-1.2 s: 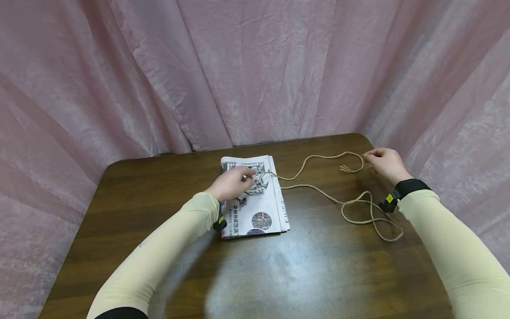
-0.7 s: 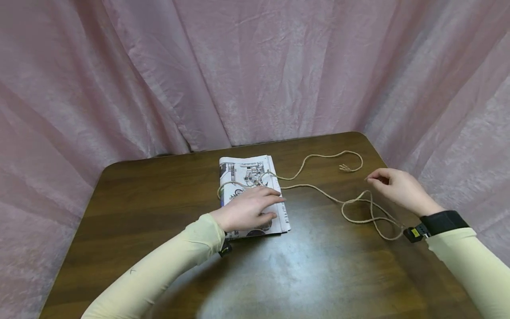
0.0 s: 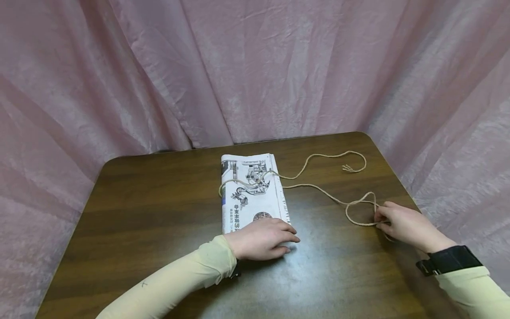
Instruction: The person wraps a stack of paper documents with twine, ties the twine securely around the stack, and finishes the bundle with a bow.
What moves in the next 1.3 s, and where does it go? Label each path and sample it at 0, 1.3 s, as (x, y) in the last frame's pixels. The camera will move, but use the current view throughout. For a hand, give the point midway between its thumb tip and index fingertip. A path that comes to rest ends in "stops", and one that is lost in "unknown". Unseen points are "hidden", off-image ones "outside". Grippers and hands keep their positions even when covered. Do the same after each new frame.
left hand: (292, 244) (279, 194)
right hand: (373, 225) (349, 144)

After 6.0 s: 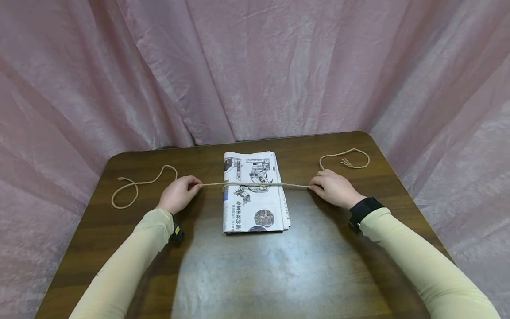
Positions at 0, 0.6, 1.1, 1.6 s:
length of beige twine: (255, 184) (257, 186) (257, 186) (256, 174)
left hand: (200, 185) (200, 191) (205, 193) (204, 159)
right hand: (307, 188) (304, 183) (306, 175) (302, 160)

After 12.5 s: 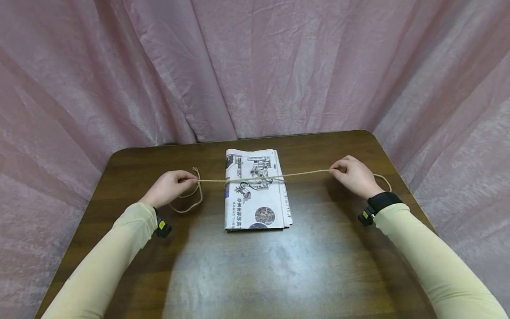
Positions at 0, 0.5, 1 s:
left hand: (195, 180) (208, 183) (223, 185)
right hand: (326, 171) (305, 176) (287, 183)

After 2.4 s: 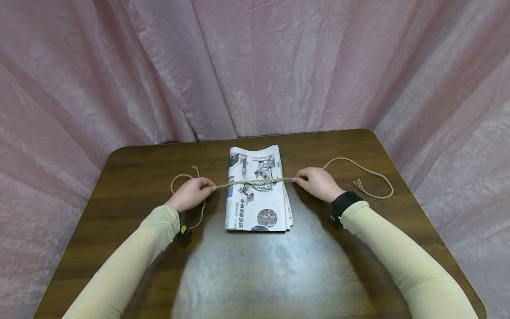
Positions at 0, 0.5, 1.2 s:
left hand: (214, 188) (218, 195) (235, 216)
right hand: (291, 181) (292, 171) (284, 158)

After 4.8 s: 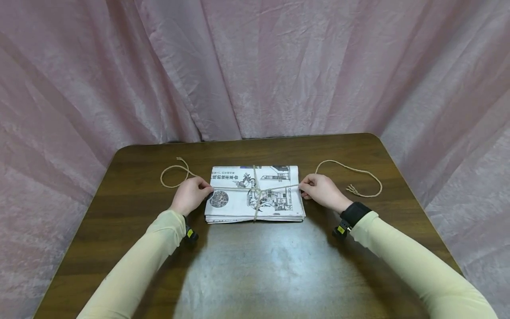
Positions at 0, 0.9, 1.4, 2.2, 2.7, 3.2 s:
left hand: (209, 189) (209, 188) (213, 186) (215, 190) (213, 196) (209, 201)

